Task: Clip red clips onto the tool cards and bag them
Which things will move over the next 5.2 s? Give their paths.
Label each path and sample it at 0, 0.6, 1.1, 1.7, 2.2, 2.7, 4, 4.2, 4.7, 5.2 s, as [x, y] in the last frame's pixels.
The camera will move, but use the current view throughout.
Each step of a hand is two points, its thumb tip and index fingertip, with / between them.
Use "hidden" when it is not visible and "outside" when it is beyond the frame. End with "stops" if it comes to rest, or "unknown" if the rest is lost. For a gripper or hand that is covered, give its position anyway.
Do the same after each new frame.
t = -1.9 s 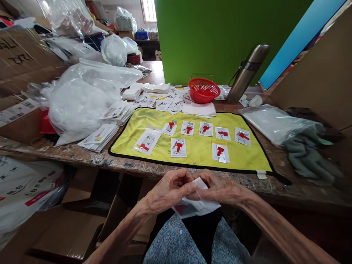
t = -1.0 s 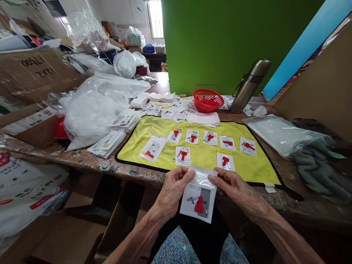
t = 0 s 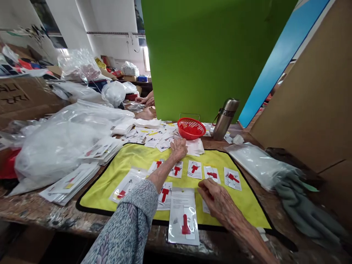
white clear-front zip bag: hidden [194, 155] [193, 173] [194, 189] [196, 189] [194, 207] [177, 208] [178, 212] [182, 231] [178, 225]
left hand: [186, 147]/[186, 145] [193, 158]/[190, 161] [191, 177]/[189, 190] [191, 194]/[190, 205] [196, 200]/[193, 199] [189, 196]/[185, 207] [183, 217]/[179, 200] [182, 223]/[179, 202] [187, 251]/[186, 210] [183, 235]/[179, 209]
right hand: [201, 188]/[199, 192] [197, 163]/[201, 172] [191, 180]/[193, 189] [201, 196]/[194, 200] [204, 198]/[201, 201] [199, 210]/[195, 212] [219, 200]/[220, 207] [215, 203]/[216, 204] [181, 232]/[179, 231] [207, 205]/[211, 213]

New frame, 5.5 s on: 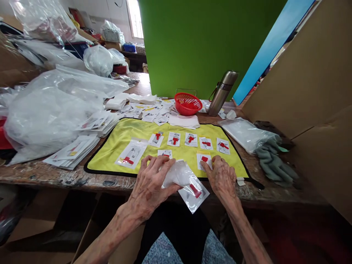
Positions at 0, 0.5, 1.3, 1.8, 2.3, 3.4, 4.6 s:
white zip bag with red-clip card: [193, 191] [193, 191] [193, 191] [193, 191] [193, 191] [193, 191] [180, 188]
white clear-front zip bag: [178, 175] [177, 172] [176, 174] [179, 176] [179, 179] [169, 203] [202, 197]
tool card with red clip: [204, 161] [206, 164] [184, 173] [179, 177] [177, 180] [164, 209] [204, 204]
left hand: [179, 181]/[176, 162] [178, 181]/[174, 163] [181, 184]/[181, 161] [182, 184]/[180, 163] [179, 188]/[182, 167] [180, 178]/[173, 183] [186, 198]/[181, 201]
right hand: [205, 161]/[210, 163] [202, 162]/[208, 164] [190, 169]/[196, 168] [181, 172]/[191, 176] [176, 177]/[182, 177] [171, 190]/[177, 191] [198, 178]/[195, 177]

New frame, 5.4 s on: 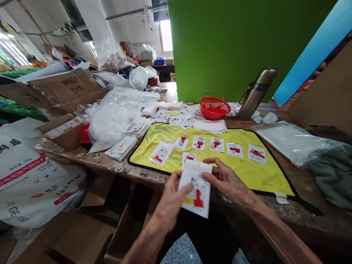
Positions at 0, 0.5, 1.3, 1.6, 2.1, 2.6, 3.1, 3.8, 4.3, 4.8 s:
white clear-front zip bag: [196, 188] [161, 151] stops
tool card with red clip: [196, 194] [160, 156] stops
white clear-front zip bag: hidden hidden [213, 125] [223, 126] [229, 135] [221, 144] [224, 155] [228, 165] [225, 175] [212, 183]
left hand: [194, 180]/[186, 172] [158, 144]/[155, 136] [208, 124]/[209, 124] [213, 126]/[213, 127] [234, 137]/[227, 148] [218, 153]/[217, 162] [221, 161]/[221, 170] [225, 162]/[213, 151] [220, 168]/[215, 166] [213, 188]/[211, 177]
right hand: [202, 172]/[203, 166] [166, 161]/[162, 162] [218, 168]/[214, 159] [231, 130]/[229, 132] [222, 143]/[225, 152] [225, 155]/[222, 160] [229, 163]/[223, 166] [234, 167]/[229, 171] [229, 173]/[219, 170] [212, 176]/[212, 176]

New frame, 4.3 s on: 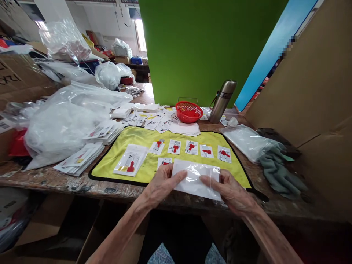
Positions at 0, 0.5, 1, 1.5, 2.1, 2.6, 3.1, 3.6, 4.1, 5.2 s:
white clear-front zip bag: [196, 180] [184, 190] [143, 173] [136, 178] [156, 176] [164, 176] [169, 181] [167, 190] [182, 185] [189, 183]
tool card with red clip: [164, 163] [164, 163] [164, 163] [158, 164] [182, 172] [171, 173] [172, 181] [170, 196] [185, 192] [189, 188]
left hand: [192, 174]/[188, 171] [186, 195]/[184, 183] [156, 159]/[157, 164] [154, 164]/[158, 166] [168, 183]/[165, 161] [174, 185]/[174, 162] [179, 183]/[176, 169] [177, 173]/[171, 179] [183, 164]/[178, 170] [189, 133]/[188, 135]
right hand: [200, 179]/[192, 175] [185, 183]/[185, 182] [166, 166]/[170, 162] [162, 165]/[163, 162] [182, 167]/[180, 167] [179, 171]/[182, 168] [170, 182]/[172, 182] [181, 169]/[178, 177] [191, 169]/[193, 174] [204, 137]/[203, 141]

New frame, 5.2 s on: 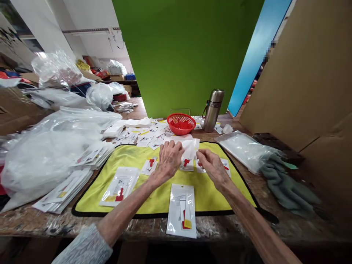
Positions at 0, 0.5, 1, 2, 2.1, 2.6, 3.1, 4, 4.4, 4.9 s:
white clear-front zip bag: [189, 149] [186, 159] [184, 166] [189, 187] [192, 192] [194, 197] [185, 191] [182, 187] [184, 191] [182, 193]
tool card with red clip: [225, 167] [225, 167] [225, 167] [225, 167] [225, 167] [225, 167] [225, 167] [202, 192] [194, 189] [180, 194]
left hand: [181, 149]/[181, 151] [186, 164]/[185, 174] [186, 180]/[182, 187] [188, 188]/[180, 173] [196, 207]/[186, 171] [197, 215]/[195, 183] [187, 201]/[183, 181] [184, 201]/[181, 177] [186, 206]/[187, 180] [187, 206]/[187, 180]
right hand: [197, 153]/[197, 157] [184, 167]/[190, 178] [196, 173]/[192, 180] [187, 190]/[184, 190] [184, 193]/[184, 194] [181, 197]/[185, 189] [225, 166]/[227, 169] [197, 189]/[198, 188] [186, 193]/[194, 188] [181, 191]/[189, 190]

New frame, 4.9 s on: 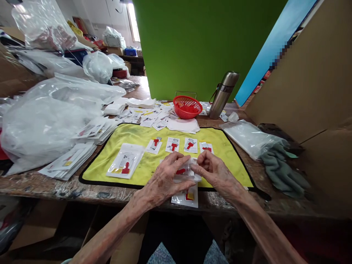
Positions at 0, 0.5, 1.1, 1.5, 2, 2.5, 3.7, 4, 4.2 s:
white clear-front zip bag: [186, 171] [179, 188] [182, 187] stops
tool card with red clip: [185, 171] [176, 192] [180, 191] [180, 187] stops
white clear-front zip bag: hidden hidden hidden hidden [189, 126] [193, 138] [194, 149] [193, 147] [192, 143]
left hand: [193, 181]/[195, 158] [190, 167]/[181, 171] [185, 163]/[176, 168] [181, 128]/[180, 131] [184, 124]/[185, 124] [194, 134]/[189, 139] [193, 149]/[192, 156] [189, 152]/[188, 156] [192, 154]/[191, 159]
right hand: [191, 166]/[197, 167] [188, 170]/[187, 175] [190, 169]/[194, 175] [193, 164]/[193, 158] [202, 158]/[200, 160] [196, 135]/[199, 144] [198, 152]/[192, 154] [201, 150]/[196, 153] [198, 155]/[195, 155]

